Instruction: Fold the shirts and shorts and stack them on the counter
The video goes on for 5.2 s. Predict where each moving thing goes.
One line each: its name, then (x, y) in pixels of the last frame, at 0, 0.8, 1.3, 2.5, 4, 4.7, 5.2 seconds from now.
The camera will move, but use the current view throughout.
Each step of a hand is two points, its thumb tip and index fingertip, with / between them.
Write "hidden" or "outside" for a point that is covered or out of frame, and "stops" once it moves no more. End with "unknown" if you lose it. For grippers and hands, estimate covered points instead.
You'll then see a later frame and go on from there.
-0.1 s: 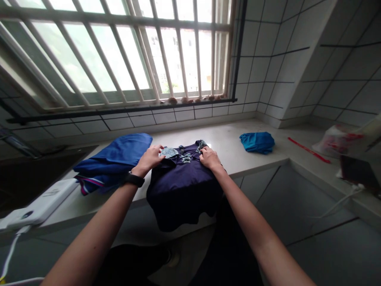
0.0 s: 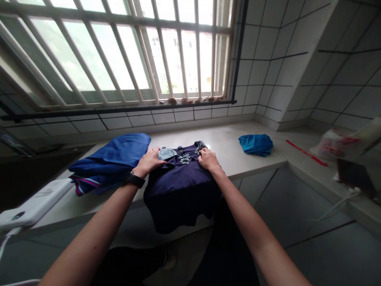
dark purple shirt with patterned sleeves: (182, 183) (184, 182) (183, 180) (189, 170) (190, 165) (184, 166) (188, 164)
left hand: (166, 161)/(162, 153) (165, 154)/(164, 153) (163, 148)/(163, 145) (160, 170)/(169, 161) (173, 176)/(175, 169) (197, 189)/(188, 188) (169, 199)/(172, 179)
right hand: (200, 156)/(198, 155) (200, 151)/(197, 152) (196, 145)/(193, 142) (211, 162)/(207, 161) (209, 168)/(214, 160) (204, 153)/(201, 149) (197, 189)/(189, 179)

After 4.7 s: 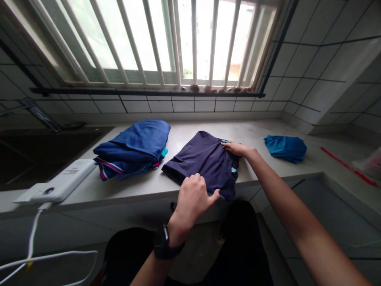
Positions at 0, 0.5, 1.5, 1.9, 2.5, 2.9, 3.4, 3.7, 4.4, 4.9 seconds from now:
dark purple shirt with patterned sleeves: (204, 160) (209, 160) (208, 160) (203, 157) (200, 164) (203, 165) (208, 149) (206, 161) (203, 176) (188, 170)
left hand: (220, 190)/(208, 186) (187, 194)/(191, 173) (178, 139)/(176, 131) (191, 164)/(193, 156) (204, 177)/(196, 182) (180, 190)/(191, 178) (190, 135)/(193, 126) (199, 157)/(198, 153) (188, 180)/(182, 169) (173, 167)/(178, 161)
right hand: (223, 149)/(220, 144) (218, 188)/(210, 177) (237, 144)/(229, 131) (216, 160)/(215, 152) (213, 165)/(198, 156) (209, 190)/(196, 183) (221, 147)/(218, 137) (213, 161)/(212, 158) (222, 162)/(228, 155) (195, 144)/(197, 139)

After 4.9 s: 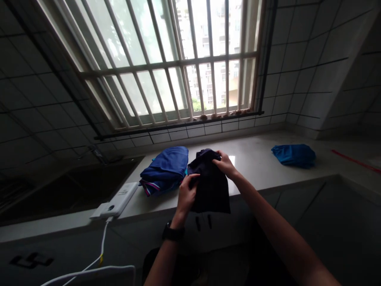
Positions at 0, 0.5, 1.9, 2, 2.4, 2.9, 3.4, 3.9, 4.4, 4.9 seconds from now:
dark purple shirt with patterned sleeves: (210, 181) (168, 163) (174, 162) (169, 164) (166, 166) stops
teal sports shirt: (293, 155) (293, 155) (293, 155) (293, 155) (293, 155) (293, 155) (293, 155) (291, 150) (253, 146) (232, 164)
left hand: (197, 181)/(200, 176) (157, 151)/(153, 145) (174, 155)/(172, 149) (178, 158)/(176, 153) (196, 161)/(193, 156) (211, 170)/(210, 171) (211, 169)/(211, 169) stops
right hand: (211, 160)/(212, 156) (167, 135)/(167, 123) (204, 248)/(201, 259) (204, 245)/(201, 257) (204, 244)/(199, 255) (206, 239)/(204, 248) (265, 173)/(261, 175) (289, 158)/(291, 157) (259, 120)/(260, 123) (237, 163)/(236, 160)

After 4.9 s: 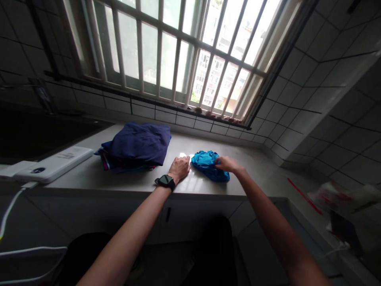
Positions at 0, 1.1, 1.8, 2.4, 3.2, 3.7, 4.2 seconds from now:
teal sports shirt: (210, 165) (209, 163) (209, 163) (209, 163) (209, 164) (211, 160) (217, 147)
right hand: (216, 166)/(215, 163) (202, 169)/(204, 168) (201, 169)/(204, 168) (201, 169)/(204, 168) (201, 169)/(204, 169) (220, 136)/(217, 137) unknown

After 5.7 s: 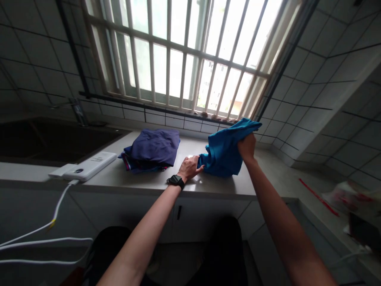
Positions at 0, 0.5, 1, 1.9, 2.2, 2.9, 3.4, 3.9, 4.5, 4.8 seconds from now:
teal sports shirt: (226, 151) (214, 167) (215, 171) (215, 169) (215, 170) (215, 170) (215, 170) (214, 169) (218, 166) (214, 171)
left hand: (203, 165)/(199, 159) (201, 168)/(199, 167) (197, 168)/(198, 167) (198, 168)/(198, 167) (198, 169)/(198, 166) (197, 169)/(199, 167) (198, 169)/(200, 164) (195, 161)/(199, 161) (187, 156)/(190, 155) (189, 157)/(193, 156)
right hand: (237, 140)/(233, 139) (218, 168)/(218, 168) (211, 168)/(214, 166) (210, 168)/(215, 166) (210, 167)/(215, 166) (211, 167)/(215, 167) (211, 168)/(215, 167) (217, 166)/(217, 166) (251, 140)/(250, 137) (227, 168)/(225, 157)

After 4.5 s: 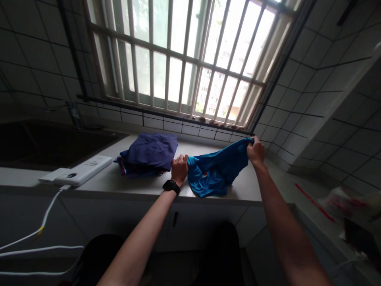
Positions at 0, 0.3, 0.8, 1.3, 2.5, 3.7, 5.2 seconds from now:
teal sports shirt: (215, 170) (211, 175) (216, 174) (214, 190) (210, 183) (203, 194) (193, 193)
left hand: (184, 160)/(188, 160) (187, 161)/(191, 161) (200, 173)/(200, 161) (193, 168)/(198, 164) (185, 153)/(186, 158) (198, 184)/(192, 178) (196, 173)/(194, 168)
right hand: (248, 145)/(247, 142) (225, 172)/(223, 161) (216, 169)/(215, 168) (206, 174)/(207, 167) (229, 144)/(226, 153) (223, 144)/(221, 149) (226, 167)/(229, 163)

